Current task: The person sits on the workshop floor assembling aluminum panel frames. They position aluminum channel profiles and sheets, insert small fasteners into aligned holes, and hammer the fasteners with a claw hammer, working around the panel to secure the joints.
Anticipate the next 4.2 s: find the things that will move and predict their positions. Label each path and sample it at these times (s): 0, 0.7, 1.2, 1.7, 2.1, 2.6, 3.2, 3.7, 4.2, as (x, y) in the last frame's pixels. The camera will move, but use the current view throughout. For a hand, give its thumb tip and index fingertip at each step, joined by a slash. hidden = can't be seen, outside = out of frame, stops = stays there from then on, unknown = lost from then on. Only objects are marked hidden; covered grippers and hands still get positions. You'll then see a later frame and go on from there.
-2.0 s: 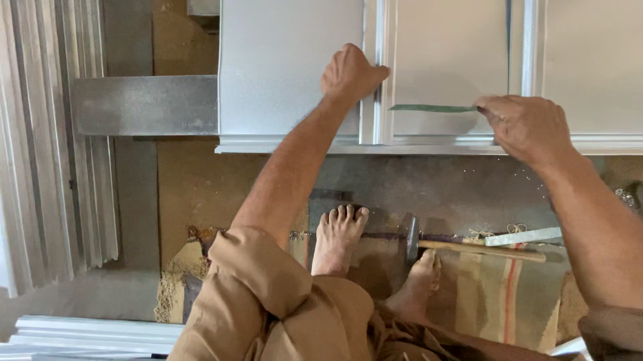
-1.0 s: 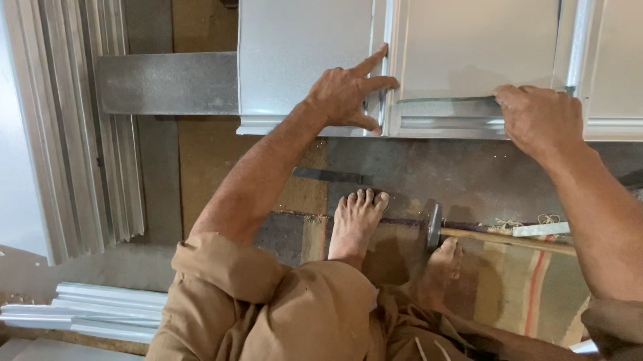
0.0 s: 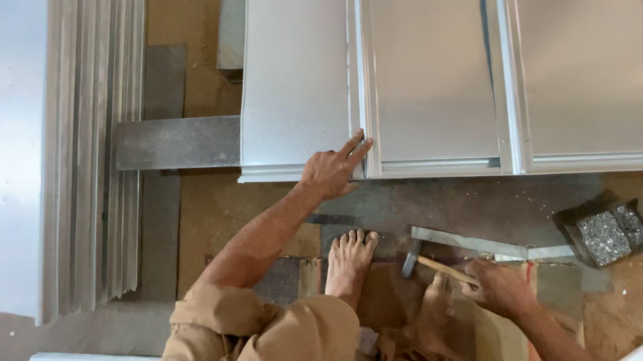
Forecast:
wooden-handled hammer: (444, 269) (429, 273) (429, 273) (429, 273) (425, 271) (447, 214) (451, 166) (438, 165) (452, 157)
aluminum sheet panel with frame: (437, 85) (454, 136) (438, 140) (423, 138) (427, 136) stops
aluminum channel profile: (364, 88) (387, 130) (401, 138) (413, 139) (390, 138) stops
left hand: (354, 186)/(368, 139) (364, 175)/(388, 145) (370, 162)/(397, 132) (380, 155)/(404, 121) (370, 175)/(395, 150) (398, 181)/(391, 150) (375, 177)/(395, 149) (375, 173)/(393, 148) (377, 172)/(394, 148)
right hand: (466, 288)/(471, 272) (430, 235)/(429, 235) (411, 185)/(410, 185) (401, 161)/(405, 165) (420, 277)/(433, 266) (455, 233)/(459, 241) (447, 183)/(462, 187) (445, 187)/(461, 192) (445, 180)/(461, 186)

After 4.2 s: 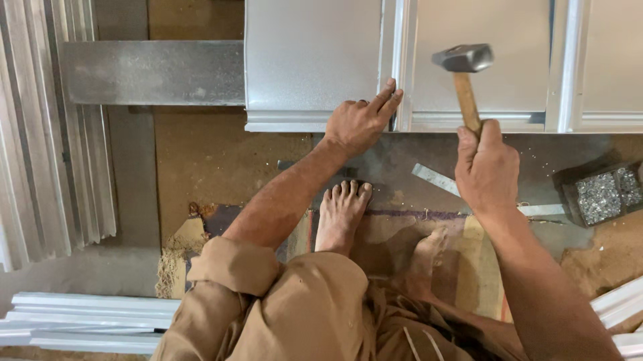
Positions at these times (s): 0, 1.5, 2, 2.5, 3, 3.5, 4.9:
wooden-handled hammer: (467, 103) (425, 226) (417, 218) stops
aluminum sheet panel with frame: (472, 62) (458, 58) (455, 66) (442, 75) (437, 76) (436, 81) (449, 87)
aluminum channel profile: (398, 64) (401, 63) (408, 72) (420, 78) (420, 80) (419, 85) (404, 91)
left hand: (375, 118)/(396, 90) (348, 110)/(359, 96) (333, 118)/(342, 102) (340, 103)/(350, 90) (344, 106)/(354, 91) (340, 107)/(351, 94) (338, 138)/(343, 125)
right hand: (452, 130)/(467, 138) (446, 220)/(438, 211) (400, 188)/(398, 183) (404, 145)/(404, 141) (387, 148)/(388, 142) (380, 136)/(383, 136) (418, 226)/(428, 224)

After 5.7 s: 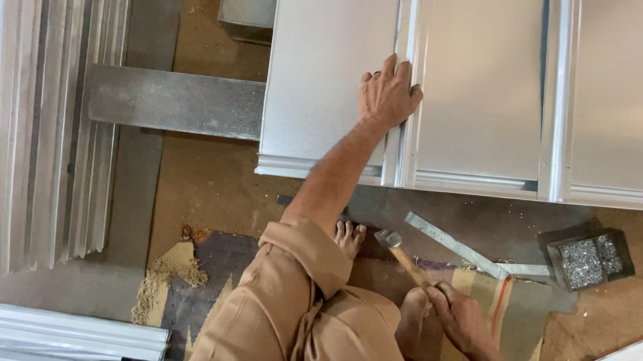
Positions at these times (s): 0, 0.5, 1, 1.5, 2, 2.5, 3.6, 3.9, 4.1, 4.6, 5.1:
wooden-handled hammer: (413, 272) (444, 182) (442, 186) (421, 187) (436, 178) (414, 186) (419, 273) (419, 263) stops
aluminum sheet panel with frame: (477, 95) (477, 95) (477, 95) (477, 95) (477, 95) (477, 95) (478, 118) (496, 91) (527, 60) (516, 63) (491, 62)
aluminum channel profile: (409, 100) (409, 100) (409, 100) (409, 100) (409, 100) (409, 100) (405, 113) (426, 82) (450, 49) (444, 47) (443, 59)
left hand: (415, 89)/(404, 69) (420, 90)/(404, 69) (383, 180)/(390, 116) (381, 182)/(390, 117) (385, 183)/(392, 117) (382, 182)/(389, 117) (374, 181)/(375, 163) (378, 147)/(383, 141) (407, 126)/(403, 108) (407, 127)/(394, 109) (381, 119)/(368, 108)
right hand: (436, 288)/(433, 288) (448, 218)/(452, 223) (443, 215)/(453, 217) (430, 216)/(443, 219) (437, 209)/(447, 216) (428, 209)/(441, 214) (435, 284)/(439, 287) (421, 260)/(413, 252) (402, 251)/(395, 246) (395, 223)/(392, 227) (421, 182)/(418, 182)

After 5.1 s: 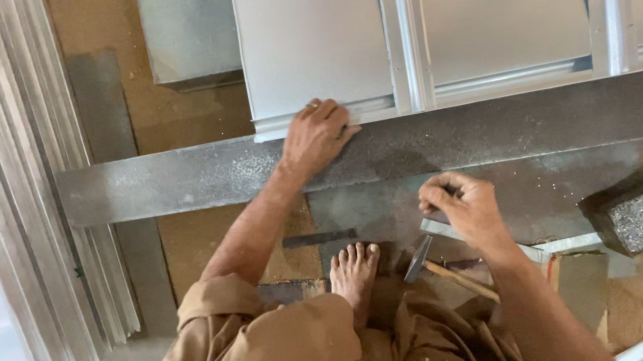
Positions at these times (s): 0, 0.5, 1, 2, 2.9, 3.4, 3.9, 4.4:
wooden-handled hammer: (452, 276) (452, 276) (452, 276) (500, 180) (478, 197) (469, 205) (476, 270) (476, 270)
aluminum sheet panel with frame: (467, 45) (448, 53) (455, 56) (470, 28) (470, 28) (470, 28) (485, 52) (465, 64)
aluminum channel profile: (408, 55) (420, 62) (421, 65) (392, 42) (392, 42) (392, 42) (408, 62) (426, 70)
steel rivet punch: hidden (316, 130) (314, 129) (402, 80) (409, 84) (392, 67) (336, 130) (324, 121)
left hand: (361, 129)/(343, 121) (338, 131)/(312, 124) (334, 134)/(310, 127) (417, 95)/(409, 81) (413, 95)/(409, 80) (402, 84)/(394, 73) (345, 132)/(331, 121) (338, 125)/(314, 115)
right hand: (423, 190)/(421, 189) (406, 115)/(413, 110) (403, 119)/(415, 113) (528, 228)/(556, 230) (569, 150)/(608, 154) (489, 242)/(502, 250) (470, 214)/(461, 210) (449, 122)/(450, 120)

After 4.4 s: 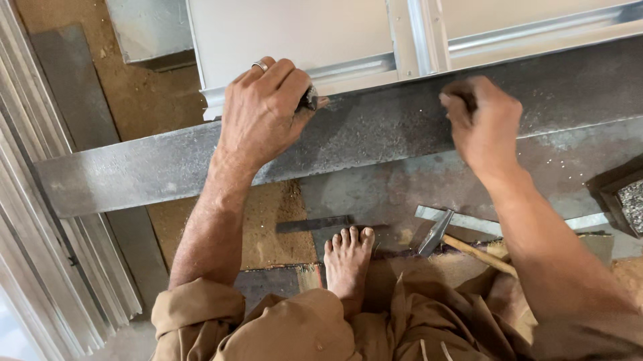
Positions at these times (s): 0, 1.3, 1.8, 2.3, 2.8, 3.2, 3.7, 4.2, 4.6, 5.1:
wooden-handled hammer: (470, 251) (617, 89) (525, 102) (497, 218) (483, 277) stops
aluminum sheet panel with frame: (462, 30) (312, 87) (312, 87) (312, 87) (423, 50) (360, 32) (342, 55) (348, 53) (348, 52) (341, 45)
aluminum channel profile: (419, 38) (411, 36) (407, 42) (404, 47) (400, 52) (263, 35) (243, 72) (239, 80) (236, 81) (242, 69)
steel rivet punch: (307, 99) (435, 53) (433, 58) (431, 64) (504, 74) (342, 105) (359, 100) (363, 89) (365, 87) (366, 95)
left hand: (324, 104)/(296, 93) (436, 69)/(439, 41) unknown
right hand: (448, 97)/(449, 95) (565, 200)/(585, 189) (531, 143)/(555, 150) (551, 140)/(566, 142) (540, 251)/(540, 250) (636, 203)/outside (632, 195)/(629, 191) (488, 110)/(488, 101) (439, 90)/(436, 82) (456, 199)/(459, 195)

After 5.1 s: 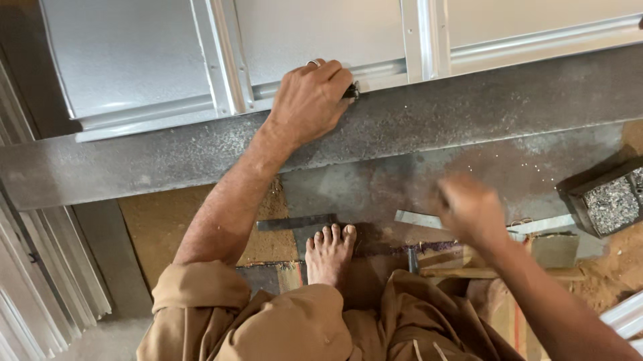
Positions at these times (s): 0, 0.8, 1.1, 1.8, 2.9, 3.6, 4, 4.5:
wooden-handled hammer: (462, 273) outside (520, 80) (501, 92) (460, 250) (465, 253) stops
aluminum sheet panel with frame: (327, 38) (314, 21) (314, 21) (314, 21) (317, 1) (322, 19) (321, 23) (318, 16)
aluminum channel profile: (223, 57) (212, 41) (212, 41) (212, 41) (209, 19) (210, 36) (211, 41) (217, 32)
steel rivet punch: (351, 91) (427, 53) (431, 59) (430, 61) (386, 79) (357, 82) (359, 82) (362, 89)
left hand: (351, 99)/(340, 84) (430, 66)/(417, 47) (428, 74)/(419, 56) (430, 71)/(419, 55) (389, 84)/(380, 70) (373, 88)/(350, 76) (375, 87)/(351, 76) (367, 96)/(354, 81)
right hand: (436, 197)/(439, 193) (558, 157)/(574, 146) (516, 111)/(539, 118) (494, 117)/(524, 122) (478, 223)/(470, 216) (461, 110)/(458, 105) (446, 77)/(453, 64) (455, 155)/(461, 150)

